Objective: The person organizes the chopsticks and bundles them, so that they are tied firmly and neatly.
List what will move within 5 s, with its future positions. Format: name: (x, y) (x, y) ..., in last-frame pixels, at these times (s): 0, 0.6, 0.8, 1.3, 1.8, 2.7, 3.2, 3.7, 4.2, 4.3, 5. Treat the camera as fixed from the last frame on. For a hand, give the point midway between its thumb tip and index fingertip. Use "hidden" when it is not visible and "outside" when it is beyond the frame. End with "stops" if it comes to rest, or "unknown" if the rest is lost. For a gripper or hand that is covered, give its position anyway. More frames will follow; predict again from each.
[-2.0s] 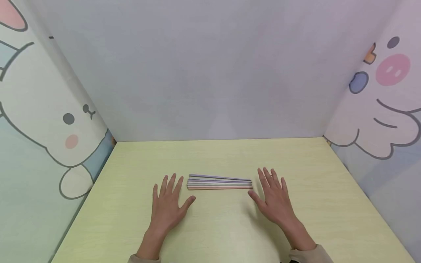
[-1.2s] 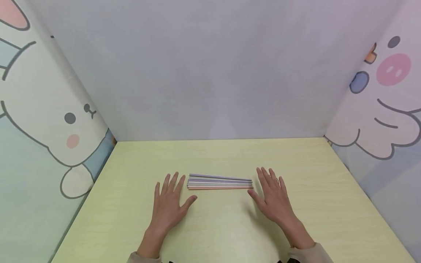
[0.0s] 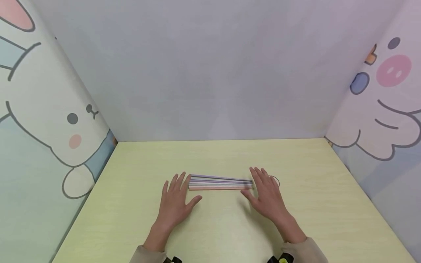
left hand: (194, 189) (197, 189) (198, 188) (202, 186) (204, 186) stops
right hand: (248, 182) (241, 182) (240, 183) (234, 184) (231, 184) (228, 184) (227, 186) stops

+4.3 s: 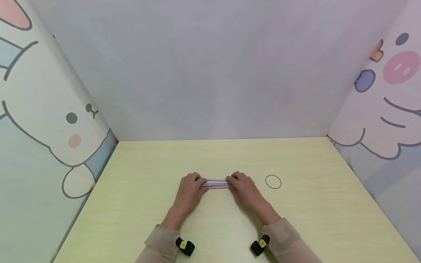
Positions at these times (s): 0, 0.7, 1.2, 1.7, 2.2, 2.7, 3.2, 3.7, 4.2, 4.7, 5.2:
bunch of white chopsticks: (220, 184) (220, 185) (220, 185) (220, 185) (220, 186) (220, 186) (219, 187) (218, 183) (215, 179) stops
left hand: (207, 188) (207, 187) (207, 189) (207, 190) (207, 190) (204, 188) (204, 188) (201, 183) (201, 175) (199, 173) (200, 171)
right hand: (228, 186) (228, 187) (228, 187) (229, 188) (228, 188) (229, 188) (229, 187) (231, 185) (232, 182) (244, 164) (245, 163)

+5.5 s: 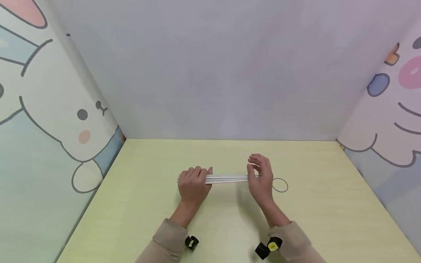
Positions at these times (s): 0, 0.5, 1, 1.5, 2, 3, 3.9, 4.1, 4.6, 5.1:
blue rubber band: (280, 185) (280, 185) (280, 185) (280, 185) (280, 185) (277, 183) (265, 178) (258, 178) (249, 181) (246, 183)
left hand: (206, 172) (203, 173) (202, 173) (202, 173) (202, 174) (202, 175) (203, 176) (203, 176) (200, 174) (196, 173)
right hand: (248, 164) (251, 167) (262, 170) (268, 175) (273, 184) (277, 190) (269, 180) (265, 180) (252, 191) (244, 195)

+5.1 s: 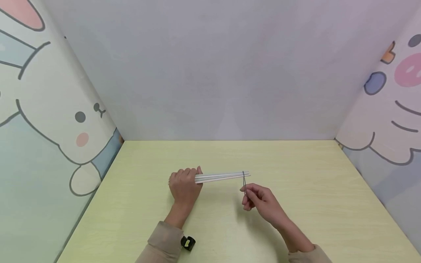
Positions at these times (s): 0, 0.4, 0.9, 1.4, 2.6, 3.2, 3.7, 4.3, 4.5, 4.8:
right hand: (243, 195) (234, 201) (242, 189) (237, 189) (255, 187) (247, 186) (248, 187) (246, 194) (241, 201) (228, 209)

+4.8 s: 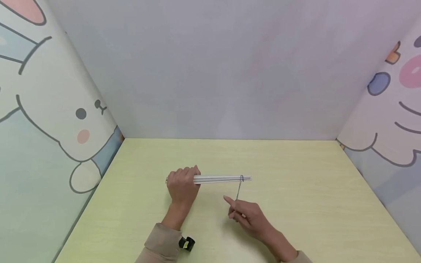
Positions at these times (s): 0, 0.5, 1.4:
right hand: (229, 208) (250, 195) (245, 191)

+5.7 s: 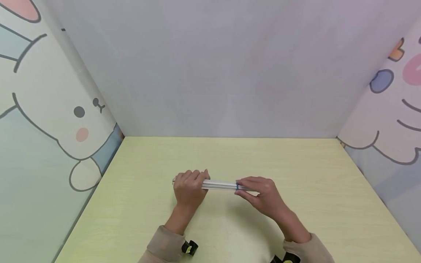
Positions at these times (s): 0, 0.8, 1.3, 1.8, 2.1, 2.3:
blue rubber band: (237, 187) (236, 187) (228, 187) (229, 189) (227, 189) (224, 187)
right hand: (236, 191) (232, 192) stops

